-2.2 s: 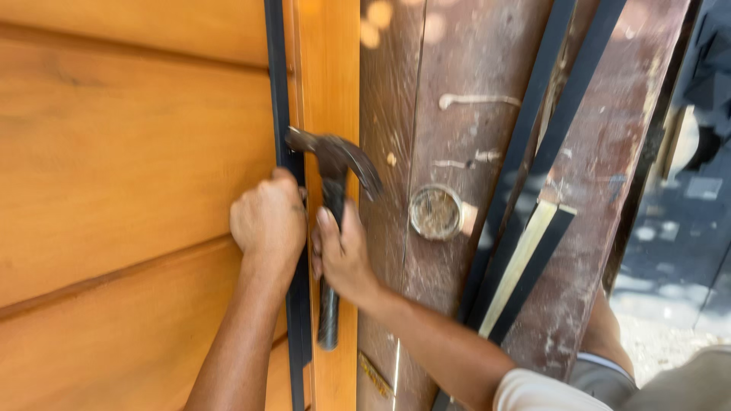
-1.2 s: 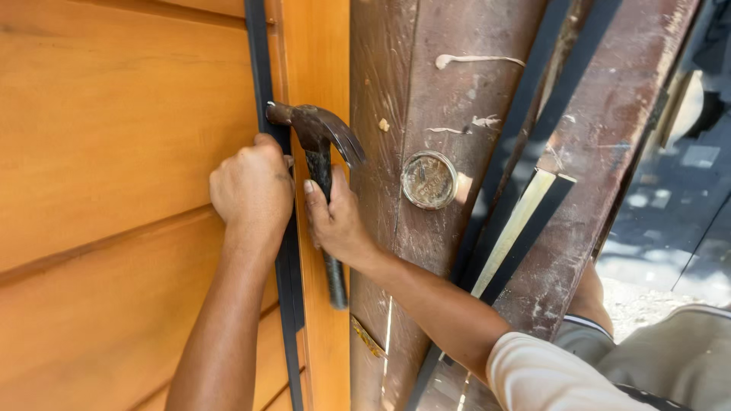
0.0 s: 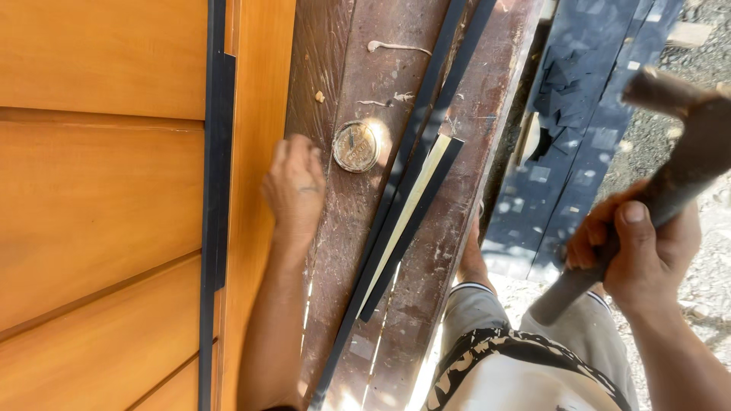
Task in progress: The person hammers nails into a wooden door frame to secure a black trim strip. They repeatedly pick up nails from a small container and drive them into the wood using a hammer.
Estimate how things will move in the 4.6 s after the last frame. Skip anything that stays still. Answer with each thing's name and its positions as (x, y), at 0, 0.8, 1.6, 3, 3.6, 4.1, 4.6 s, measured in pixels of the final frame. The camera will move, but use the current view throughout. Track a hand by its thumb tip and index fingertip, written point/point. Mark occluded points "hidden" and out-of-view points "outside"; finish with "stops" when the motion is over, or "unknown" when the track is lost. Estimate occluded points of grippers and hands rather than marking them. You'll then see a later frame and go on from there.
claw hammer with dark handle: (662, 196) (648, 222) (638, 267) (400, 405) (500, 406) outside outside
small metal nail: hidden hidden (351, 244) (286, 289) (334, 308) (386, 355) (429, 355)
left hand: (310, 144)/(302, 142) (362, 143)/(354, 140) (344, 240)/(340, 235) (281, 288)/(277, 291) (333, 313)/(329, 313) (384, 354)/(379, 354) (427, 353)/(423, 352)
right hand: (624, 206)/(616, 206) (619, 233)/(617, 236) (622, 273)/(611, 268) outside/(417, 396) outside/(500, 410) outside outside

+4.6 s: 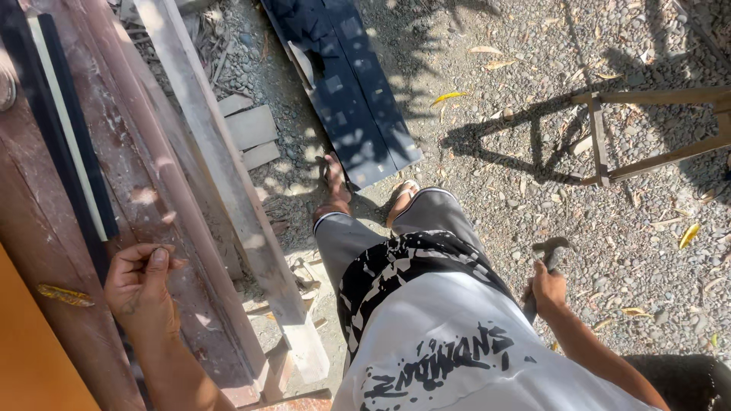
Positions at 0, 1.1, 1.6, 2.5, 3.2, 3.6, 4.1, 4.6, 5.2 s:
claw hammer with dark handle: (541, 272) (394, 186) (163, 196) (70, 204) (15, 205) (12, 212) (23, 211) (13, 208) outside
small metal nail: (169, 252) (111, 288) outside outside outside outside outside stops
left hand: (162, 249)/(156, 249) (113, 282)/(113, 276) outside outside outside outside outside outside outside
right hand: (535, 254)/(532, 265) (383, 185)/(387, 193) (149, 210)/(168, 208) (47, 213)/(67, 214) outside/(1, 217) outside (6, 218)/(12, 226) outside outside

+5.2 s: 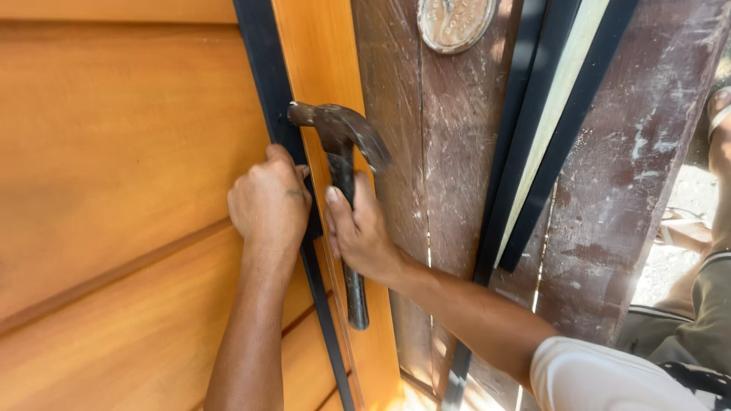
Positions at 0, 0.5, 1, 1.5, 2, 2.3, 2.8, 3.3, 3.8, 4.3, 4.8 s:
claw hammer with dark handle: (343, 183) (366, 156) (365, 164) (383, 169) (389, 178) (372, 180) (337, 175) (355, 190) (411, 215) (339, 178) (292, 152)
left hand: (306, 172)/(285, 180) (306, 175)/(284, 179) (304, 170)/(285, 177) (304, 170)/(284, 178) (304, 172)/(285, 179) (305, 173)/(284, 179) (306, 176)/(286, 183) (306, 182)/(284, 187) (292, 178)/(273, 181) (268, 182)/(262, 180) (275, 180)/(268, 182)
right hand: (335, 196)/(334, 191) (355, 168)/(355, 172) (356, 181)/(359, 177) (366, 186)/(365, 165) (355, 190)/(354, 164) (351, 192)/(351, 163) (333, 187)/(339, 176) (341, 193)/(344, 178) (414, 256)/(400, 222) (318, 191)/(340, 176) (280, 167)/(302, 157)

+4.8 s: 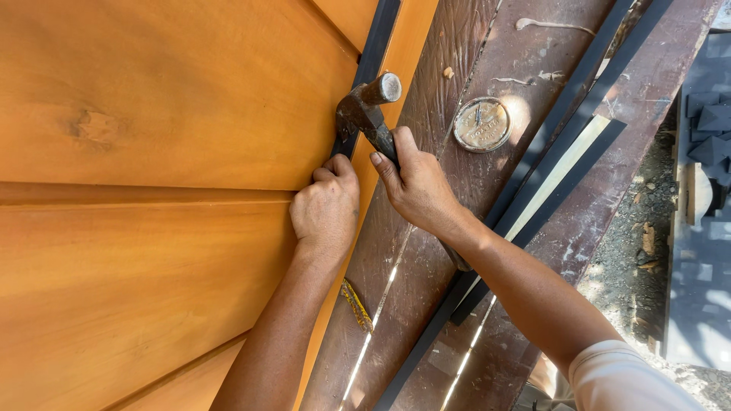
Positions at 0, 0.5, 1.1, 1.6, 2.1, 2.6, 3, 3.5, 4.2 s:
claw hammer with dark handle: (387, 148) (391, 147) (414, 170) (404, 138) (461, 161) (431, 108) (426, 107) (436, 118) (435, 128)
left hand: (332, 177)/(328, 175) (333, 177)/(329, 177) (330, 175)/(331, 179) (336, 174)/(331, 174) (330, 169)/(328, 170) (347, 178)/(344, 175) (357, 183)/(351, 178) (352, 187)/(352, 182) (377, 179)/(370, 171)
right hand: (373, 156)/(391, 155) (378, 160)/(397, 157) (397, 170)/(404, 172) (388, 144)/(403, 143) (445, 168)/(444, 146) (423, 144)/(422, 119) (423, 134)/(418, 116) (423, 134)/(426, 118) (431, 154)/(409, 135)

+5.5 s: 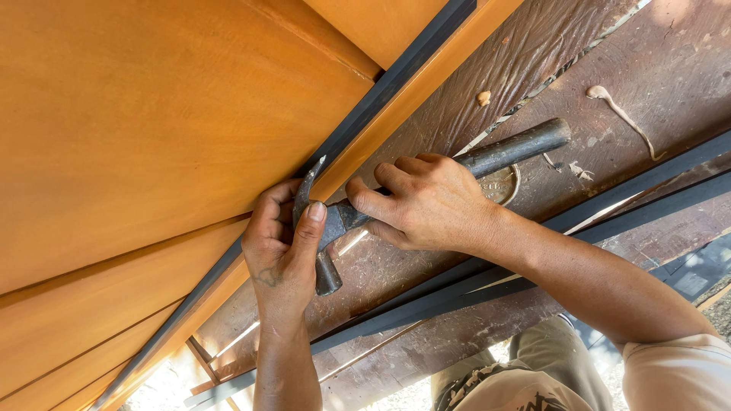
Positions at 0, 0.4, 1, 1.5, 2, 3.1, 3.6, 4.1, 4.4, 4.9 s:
claw hammer with dark handle: (394, 200) (445, 206) (542, 336) outside outside outside outside (407, 321) (378, 293) (368, 294)
left hand: (317, 208)/(309, 194) (375, 202)/(365, 183) (462, 325)/(461, 279) (402, 315)/(403, 319) (449, 375)/(450, 377) outside outside (346, 308)/(367, 290) (353, 238)/(368, 224) (360, 220)/(362, 209)
right hand: (372, 222)/(360, 188) (411, 221)/(403, 191) (493, 349)/(498, 317) outside/(551, 408) outside outside/(558, 350) (484, 294)/(483, 310) (421, 243)/(407, 231) (403, 209)/(391, 203) (386, 195)/(375, 190)

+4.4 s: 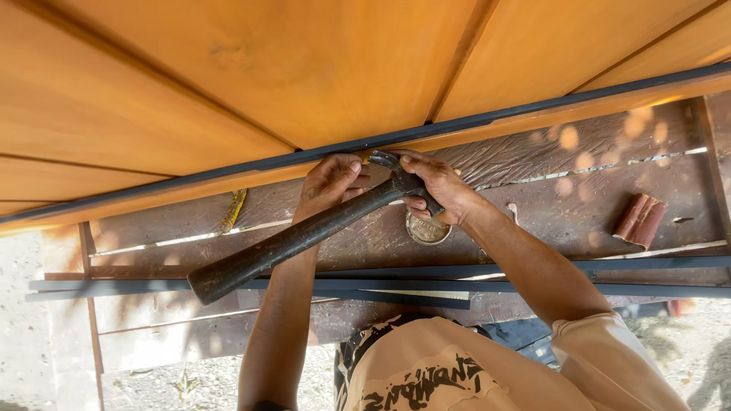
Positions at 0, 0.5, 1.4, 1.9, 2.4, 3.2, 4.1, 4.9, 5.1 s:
claw hammer with dark handle: (343, 215) (335, 211) (336, 200) (339, 198) (345, 196) (372, 318) (430, 325) (413, 184) (415, 173)
left hand: (355, 164)/(360, 166) (362, 158)/(363, 154) (360, 143)/(362, 143) (362, 143)/(364, 140) (364, 144)/(365, 140) (360, 324)/(371, 314) (385, 367)/(392, 348) (368, 172)/(364, 166) (368, 157)/(370, 160)
right hand: (403, 160)/(386, 159) (397, 147)/(379, 147) (397, 141)/(383, 146) (396, 139)/(382, 145) (391, 139)/(384, 152) (390, 295)/(372, 273) (557, 358)/(470, 290) (380, 194)/(381, 179) (383, 185)/(384, 167)

